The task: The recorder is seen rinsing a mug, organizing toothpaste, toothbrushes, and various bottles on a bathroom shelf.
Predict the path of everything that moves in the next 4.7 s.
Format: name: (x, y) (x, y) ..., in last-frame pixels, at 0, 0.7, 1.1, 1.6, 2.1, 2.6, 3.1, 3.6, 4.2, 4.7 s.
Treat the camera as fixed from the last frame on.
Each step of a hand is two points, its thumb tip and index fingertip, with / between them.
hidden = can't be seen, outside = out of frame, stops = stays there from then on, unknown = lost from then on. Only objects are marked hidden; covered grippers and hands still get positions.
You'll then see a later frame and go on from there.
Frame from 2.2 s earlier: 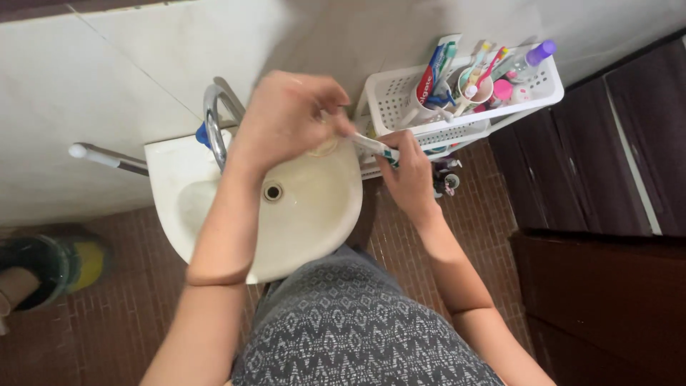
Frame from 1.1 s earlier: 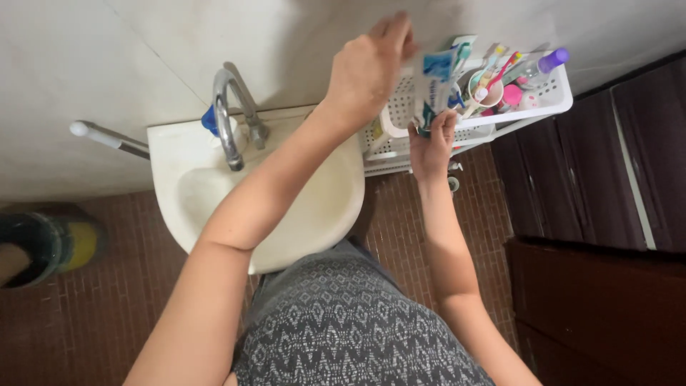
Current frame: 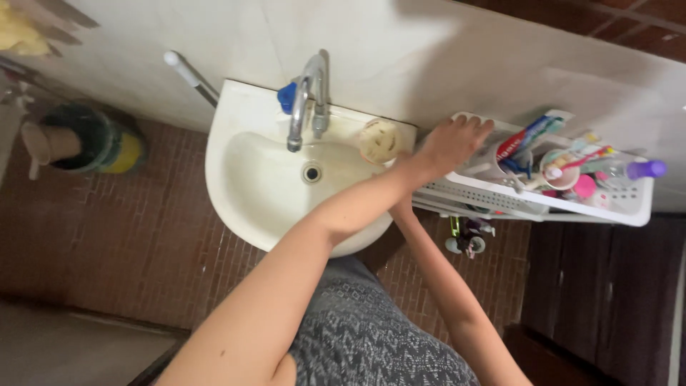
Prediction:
round tub with yellow smiley sponge: (379, 140) (382, 161) (302, 208) (258, 209) (247, 207) (241, 212) (223, 197) (225, 179) (227, 119) (252, 65)
soap bottle with blue pump: (289, 104) (289, 104) (289, 104) (289, 104) (289, 104) (289, 104) (289, 104) (289, 104) (289, 104) (314, 82)
left hand: (470, 140)/(483, 122) (387, 158)/(379, 154) (306, 206)/(298, 205) (267, 207)/(266, 206) (261, 204)/(264, 199) (261, 206)/(263, 203) (248, 214)/(250, 213) (252, 206)/(254, 210) (257, 146)/(257, 148) (270, 91)/(257, 102)
right hand: (384, 180)/(395, 164) (369, 182)/(410, 153) (348, 211)/(362, 168) (308, 171)/(302, 148) (311, 133)/(294, 133) (319, 161)/(311, 158) (248, 127)/(253, 99) (264, 123)/(282, 100) (329, 145)/(351, 144) (310, 110)/(338, 119)

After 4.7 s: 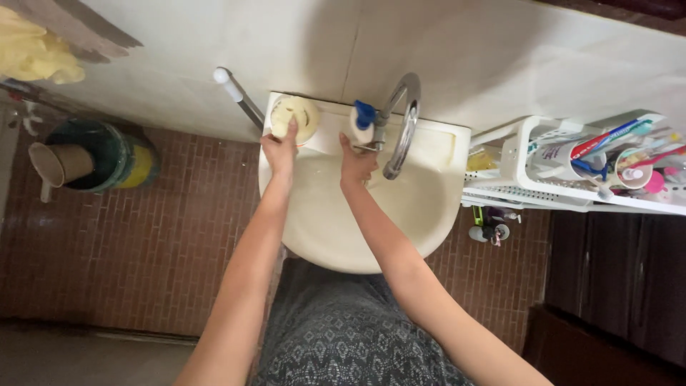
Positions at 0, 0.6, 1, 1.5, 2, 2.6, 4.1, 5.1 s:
round tub with yellow smiley sponge: (295, 118) (311, 154) stops
soap bottle with blue pump: (362, 124) (421, 215) (449, 217) (488, 182) (469, 160) (466, 159) (476, 172) (476, 172)
left hand: (293, 121)/(278, 133) (365, 197)/(373, 202) (341, 164)/(346, 170) (372, 210)/(370, 184) (354, 204)/(355, 195) (355, 172)/(350, 142) (357, 196)/(360, 192) (367, 194)/(372, 194)
right hand: (340, 137)/(369, 141) (401, 224)/(412, 214) (408, 221)/(414, 211) (433, 180)/(447, 170) (439, 166)/(456, 149) (439, 179)/(463, 165) (358, 182)/(367, 192) (372, 194)/(367, 187)

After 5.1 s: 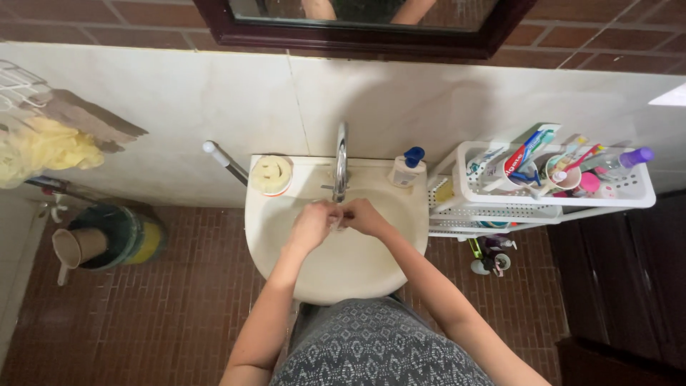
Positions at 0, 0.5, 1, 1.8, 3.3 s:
left hand: (332, 217)/(336, 217) (344, 216)/(347, 208) (334, 218)/(336, 212) (306, 219)/(306, 216) (422, 309)/(410, 300)
right hand: (341, 223)/(337, 217) (339, 220)/(330, 207) (334, 228)/(329, 220) (340, 240)/(335, 232) (454, 364)/(454, 374)

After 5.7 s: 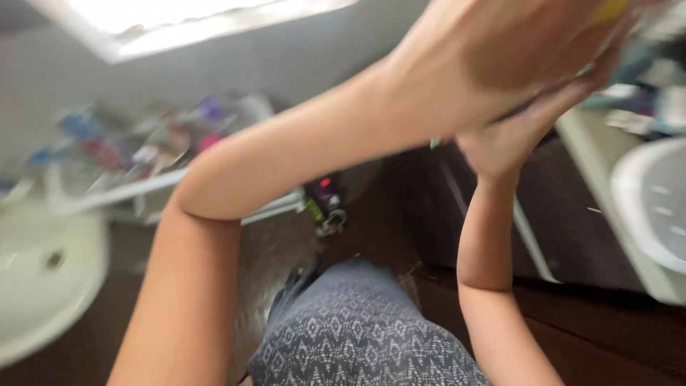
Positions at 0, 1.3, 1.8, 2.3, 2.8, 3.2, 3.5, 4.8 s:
small blue and white box: hidden hidden hidden hidden hidden (271, 176) (254, 155) hidden
left hand: (513, 53)/outside (270, 143)/(271, 140) (276, 141)/(269, 132) (250, 175)/(232, 159) (266, 200)/(261, 189) (274, 193)/(272, 176) (258, 165)/(256, 148) (287, 162)/(282, 149)
right hand: (438, 103)/(589, 68) (340, 230)/(355, 204) (440, 166)/(456, 146) unknown

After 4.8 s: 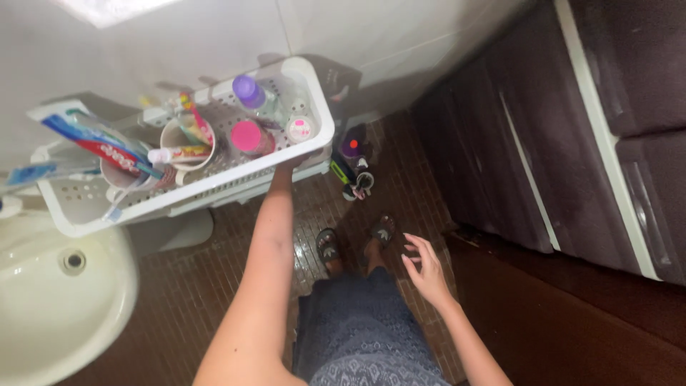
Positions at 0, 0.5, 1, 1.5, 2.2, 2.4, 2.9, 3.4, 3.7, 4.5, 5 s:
light blue plastic container: hidden hidden hidden hidden (328, 248) (310, 199) hidden hidden hidden (307, 145) (313, 142)
left hand: (318, 147)/(311, 130) (313, 162)/(309, 153) (302, 238)/(282, 227) (321, 241)/(313, 225) (320, 262)/(326, 235) (289, 206)/(300, 194) (283, 138)/(279, 131) (275, 143)/(270, 131) (277, 137)/(270, 123) (284, 146)/(281, 130) (288, 147)/(287, 143)
right hand: (405, 255)/(407, 233) (494, 234)/(504, 212) unknown

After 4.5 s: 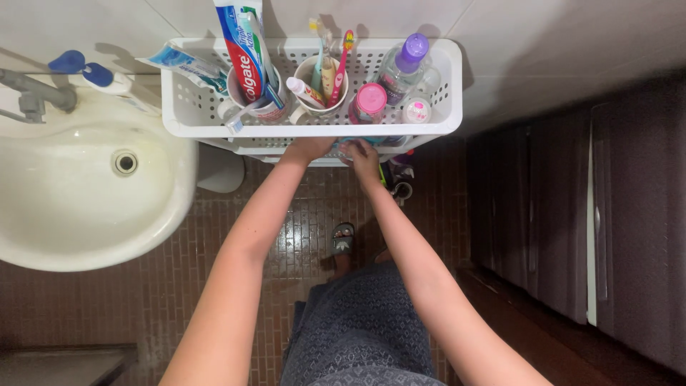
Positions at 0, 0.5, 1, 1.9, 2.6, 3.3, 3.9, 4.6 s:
light blue plastic container: (359, 142) (366, 142) (363, 142) (346, 141) (340, 135) (343, 134) (326, 144) (326, 144)
left hand: (336, 134)/(338, 118) (342, 138)/(341, 133) (342, 151)/(342, 142) (331, 136)/(333, 131) (355, 116)/(351, 106) (327, 127)/(333, 120) (317, 153)/(317, 147) (313, 170)/(314, 163)
right hand: (349, 144)/(345, 143) (348, 143)/(341, 143) (347, 147)/(343, 153) (345, 150)/(338, 162) (341, 152)/(334, 162) (362, 157)/(351, 163) (343, 170)/(347, 154) (349, 173)/(356, 154)

